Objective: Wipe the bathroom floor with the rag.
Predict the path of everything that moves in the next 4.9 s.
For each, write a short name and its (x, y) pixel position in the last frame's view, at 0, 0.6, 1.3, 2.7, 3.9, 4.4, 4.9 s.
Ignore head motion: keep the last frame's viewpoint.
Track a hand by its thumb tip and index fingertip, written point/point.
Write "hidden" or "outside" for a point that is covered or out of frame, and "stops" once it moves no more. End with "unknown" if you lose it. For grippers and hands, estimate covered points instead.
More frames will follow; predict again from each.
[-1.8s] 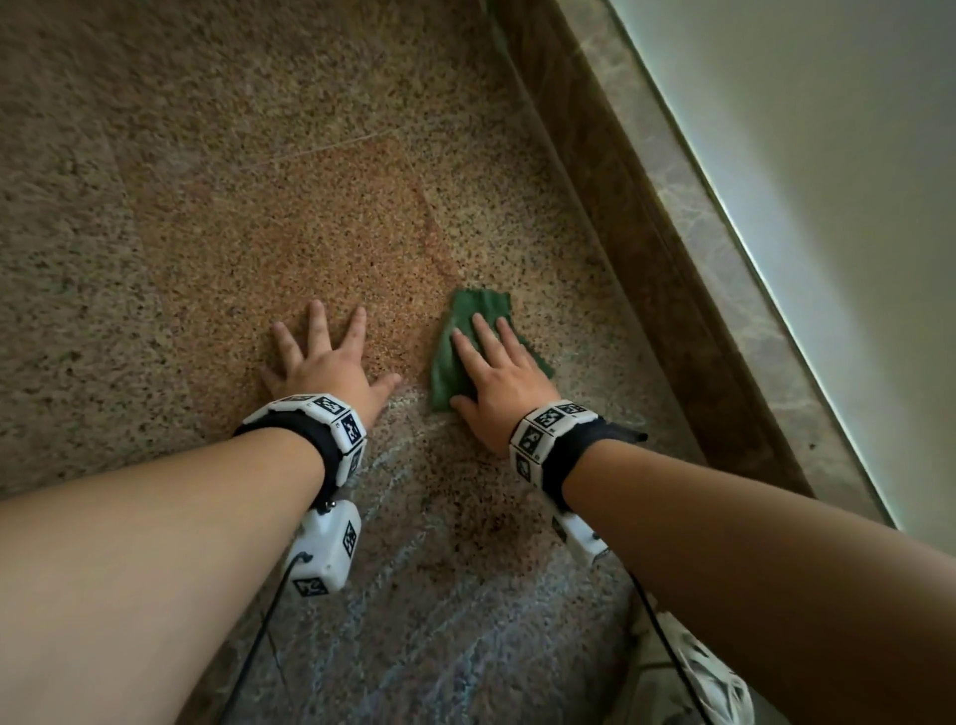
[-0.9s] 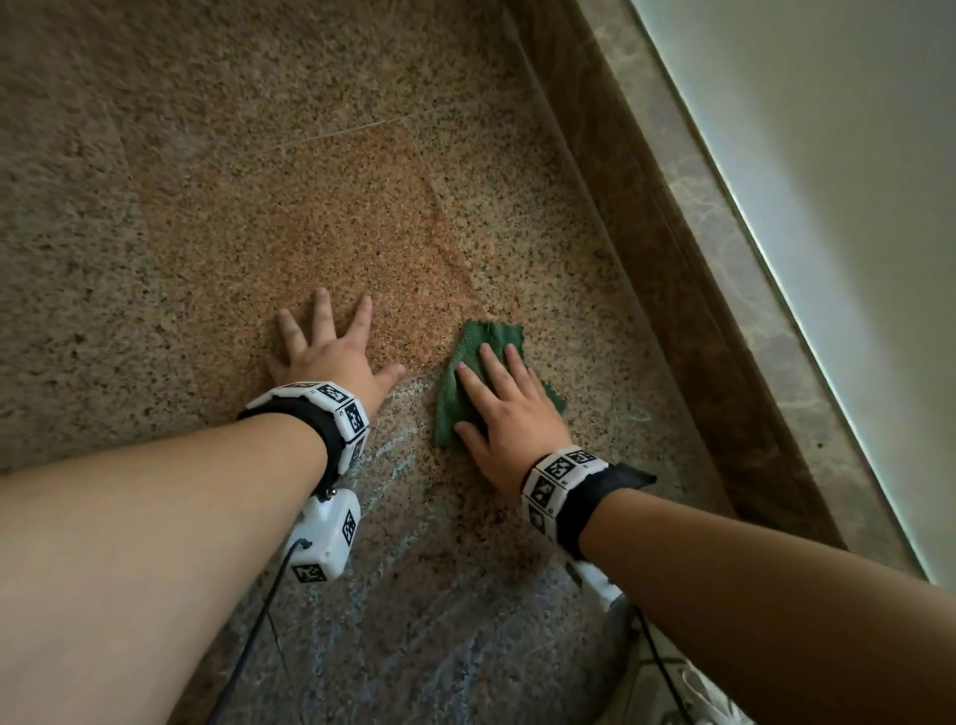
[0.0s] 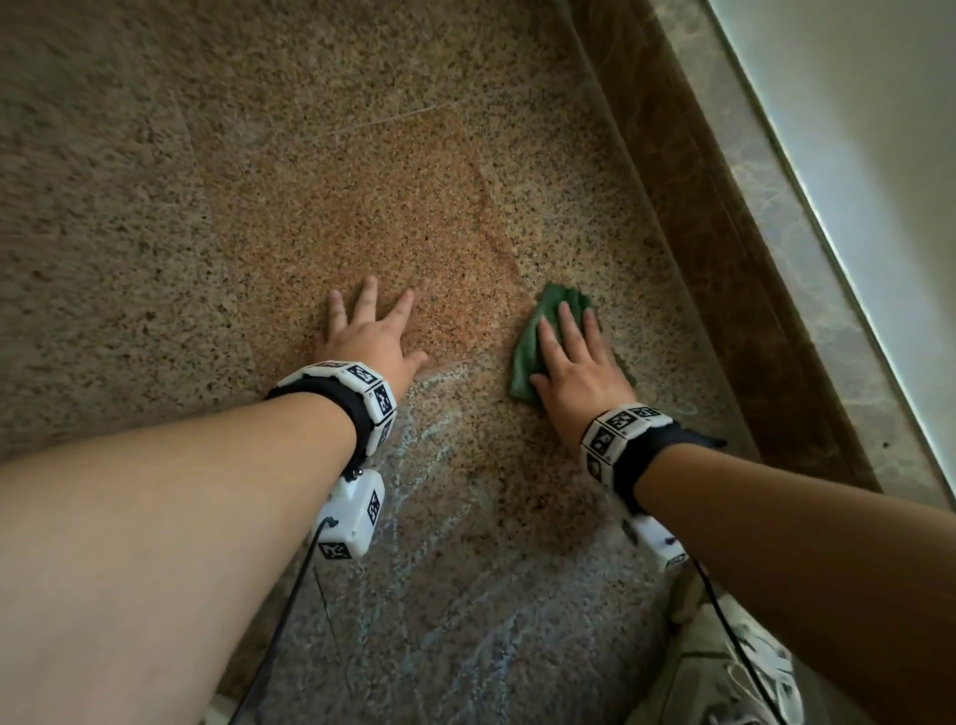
green rag: (562, 344) (434, 428) (502, 420) (652, 427) (497, 444) (458, 518) (557, 376)
left hand: (421, 349)/(409, 285) (386, 372)/(381, 309) (453, 412)/(426, 324) (477, 416)/(439, 325) (459, 418)/(442, 327) (445, 413)/(436, 331) (442, 414)/(436, 332)
right hand: (534, 368)/(544, 312) (428, 475)/(406, 407) (477, 465)/(473, 397) (607, 433)/(668, 409) (471, 499)/(472, 422) (454, 568)/(419, 506) (534, 414)/(552, 353)

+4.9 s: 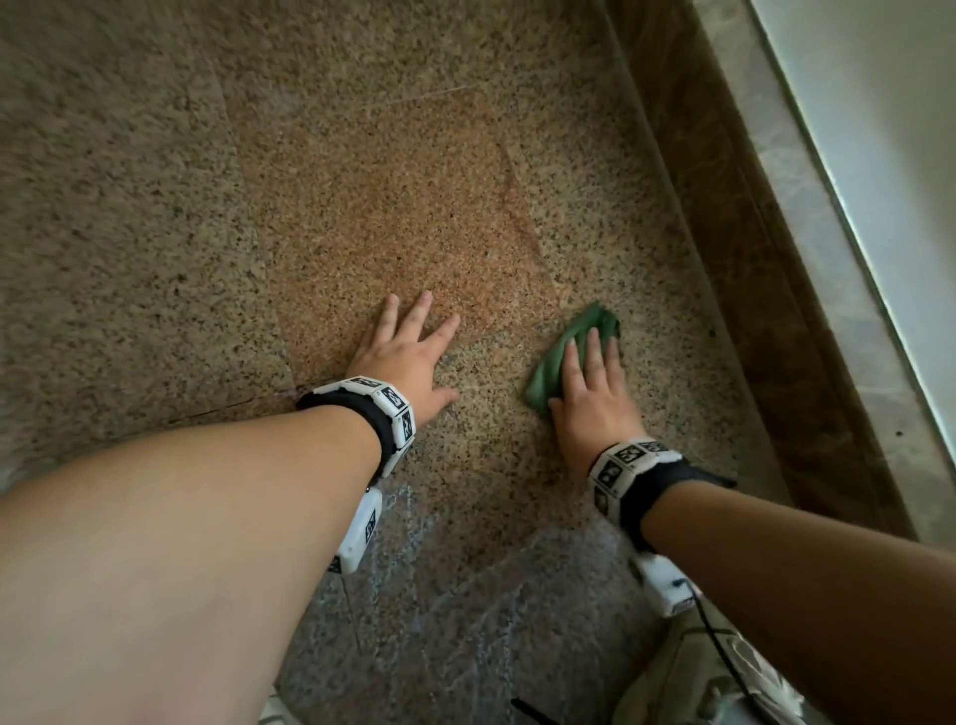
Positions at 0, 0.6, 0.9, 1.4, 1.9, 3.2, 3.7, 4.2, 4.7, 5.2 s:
green rag: (574, 356) (468, 353) (399, 494) (399, 319) (409, 354) (441, 554) (646, 469) (506, 385) (401, 398) (391, 405)
left hand: (459, 387)/(457, 307) (423, 339)/(442, 299) (399, 332)/(417, 288) (350, 334)/(345, 287) (339, 358)/(342, 315) (445, 385)/(430, 306) (445, 386)/(432, 305) (437, 378)/(426, 308) (363, 421)/(347, 355) (364, 424)/(351, 424)
right hand: (549, 392)/(570, 334) (460, 399)/(452, 334) (396, 551)/(356, 490) (388, 371)/(383, 305) (410, 397)/(396, 330) (455, 608)/(431, 533) (599, 477)/(656, 459) (475, 422)/(492, 359) (389, 444)/(364, 382) (396, 393)/(410, 371)

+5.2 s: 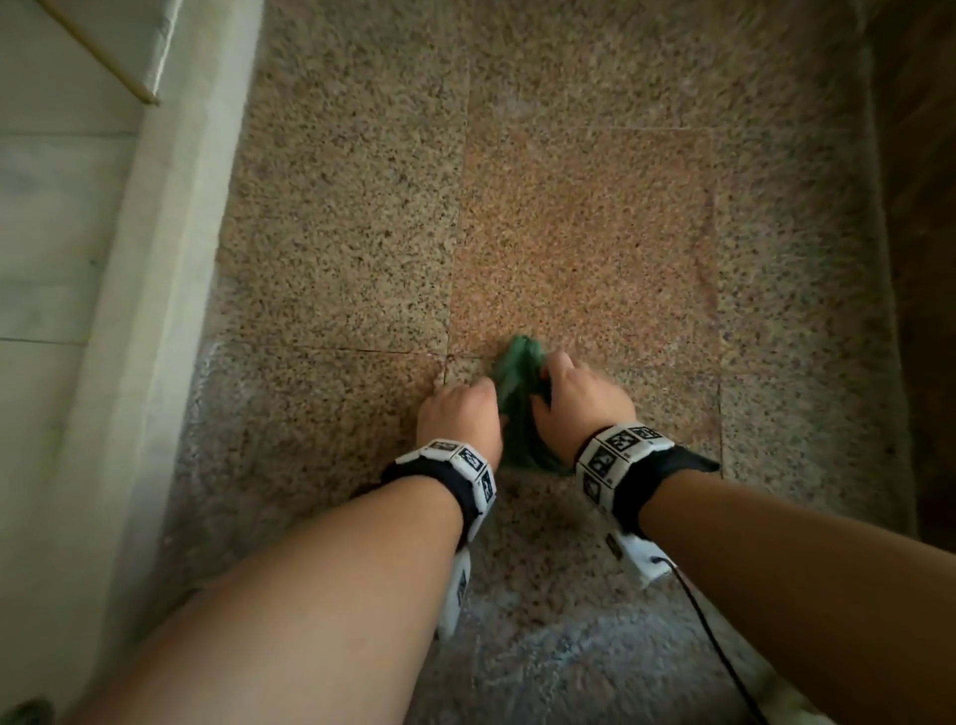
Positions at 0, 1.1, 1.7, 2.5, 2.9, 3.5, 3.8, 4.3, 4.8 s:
green rag: (524, 401) (469, 403) (246, 351) (233, 442) (253, 307) (242, 411) (315, 391) (422, 415) (440, 480)
left hand: (493, 409)/(483, 404) (474, 442)/(485, 376) (265, 384)/(229, 335) (250, 469)/(210, 417) (272, 328)/(236, 288) (263, 445)/(223, 395) (327, 429)/(315, 366) (418, 464)/(426, 393) (437, 547)/(457, 474)
right hand: (533, 391)/(551, 376) (520, 428)/(563, 371) (400, 440)/(444, 366) (396, 445)/(439, 365) (393, 449)/(442, 367) (390, 449)/(436, 358) (400, 457)/(442, 358) (504, 456)/(541, 367) (517, 448)/(546, 367)

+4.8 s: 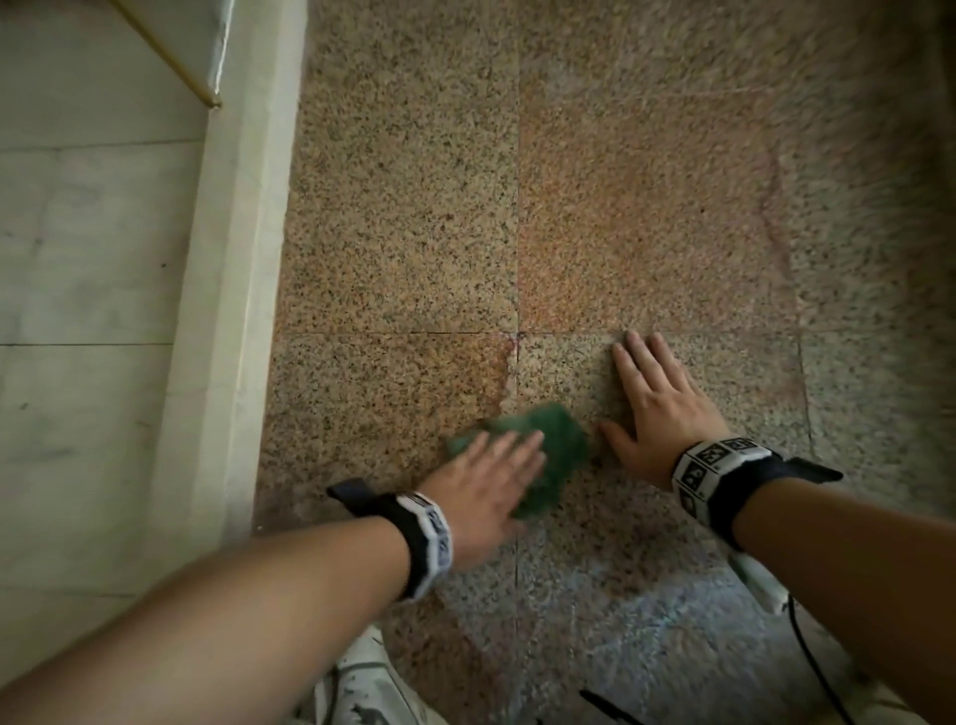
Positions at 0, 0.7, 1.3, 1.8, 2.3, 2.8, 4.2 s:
green rag: (523, 454) (526, 454) (373, 415) (529, 476) (536, 476) (526, 482) (351, 487)
left hand: (527, 519)/(539, 447) (516, 518)/(540, 446) (380, 465)/(366, 393) (545, 543)/(554, 465) (518, 521)/(552, 465) (525, 535)/(541, 468) (358, 524)/(344, 464)
right hand: (598, 419)/(621, 337) (592, 440)/(616, 336) (594, 438)/(615, 336) (585, 436)/(606, 338) (590, 423)/(597, 348) (578, 448)/(594, 377) (452, 554)/(475, 445)

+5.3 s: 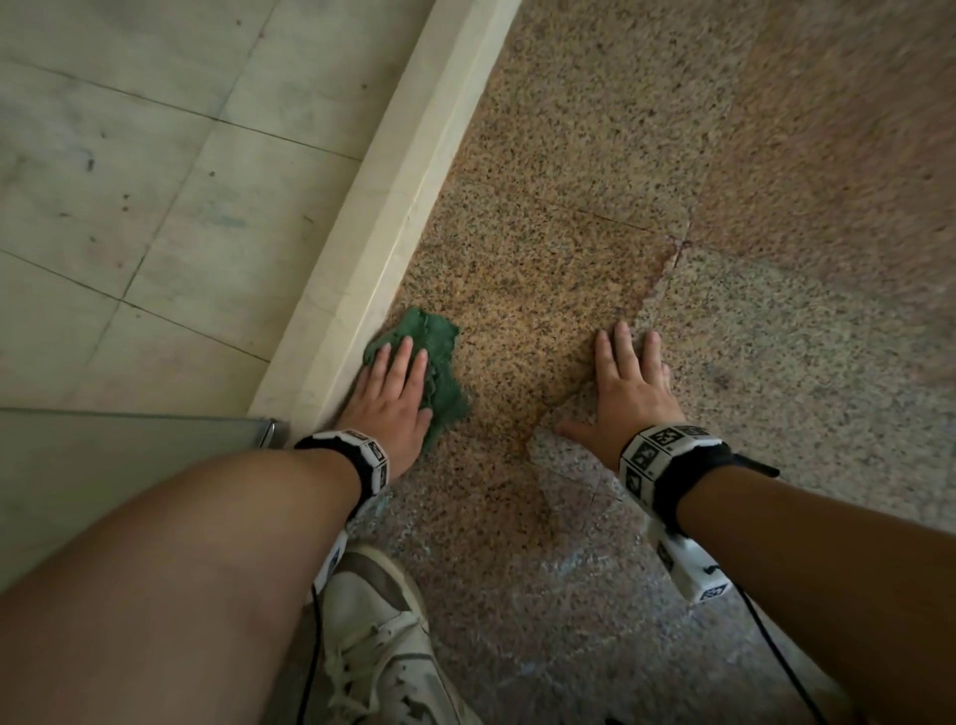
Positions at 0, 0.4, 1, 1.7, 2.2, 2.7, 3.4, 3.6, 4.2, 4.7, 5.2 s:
green rag: (417, 374) (536, 405) (434, 358) (616, 442) (674, 432) (812, 475) (946, 584) (896, 545) outside (921, 506) outside
left hand: (427, 408)/(418, 351) (556, 461)/(562, 396) (460, 403)/(439, 346) (579, 434)/(580, 352) (584, 482)/(601, 365) (641, 497)/(671, 384) (683, 511)/(731, 405) (681, 513)/(729, 404) (742, 502)/(777, 395) (790, 523)/(861, 433) (796, 529)/(869, 431)
right hand: (553, 421)/(606, 329) (608, 430)/(672, 331) (627, 439)/(678, 335) (624, 430)/(624, 361) (627, 468)/(659, 398) (737, 487)/(787, 432) (865, 552)/outside (811, 517)/(892, 493) outside (845, 500)/(908, 459) (905, 553)/outside

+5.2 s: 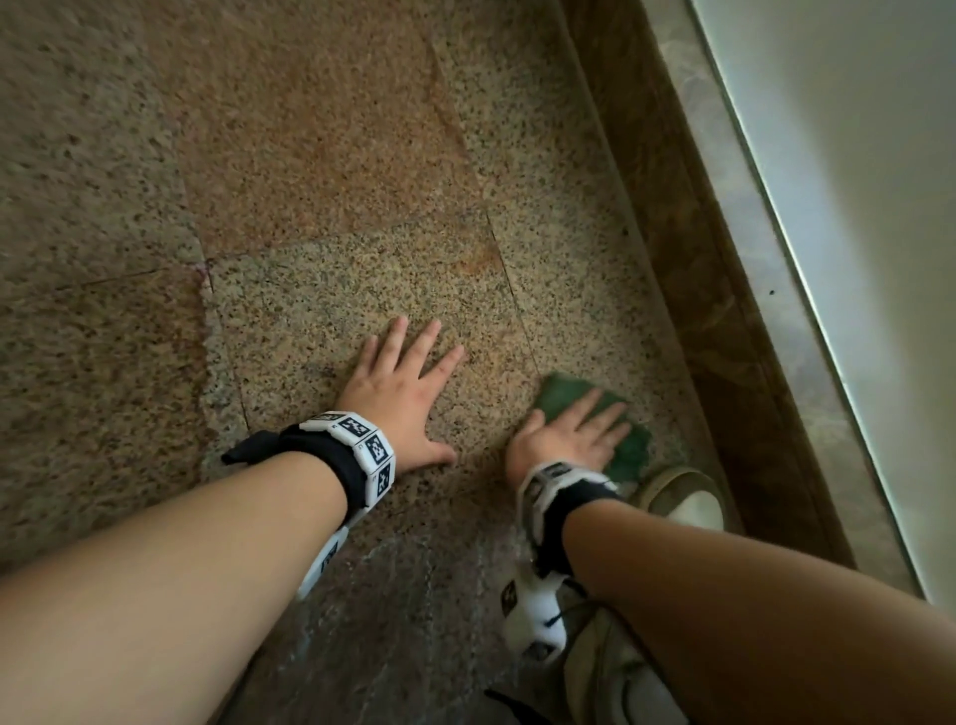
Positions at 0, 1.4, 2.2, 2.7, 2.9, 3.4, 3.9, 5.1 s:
green rag: (592, 428) (515, 393) (504, 404) (458, 424) (429, 431) (438, 396) (522, 399) (227, 451)
left hand: (462, 449)/(458, 337) (463, 447)/(459, 338) (435, 436)/(435, 334) (364, 463)/(353, 355) (359, 463)/(350, 356) (339, 475)/(337, 366) (348, 474)/(337, 365) outside/(234, 466)
right hand: (537, 406)/(603, 389) (462, 433)/(498, 359) (442, 441)/(482, 369) (434, 463)/(442, 391) (389, 470)/(411, 400) (406, 428)/(427, 363) (479, 403)/(517, 358) (508, 513)/(504, 489)

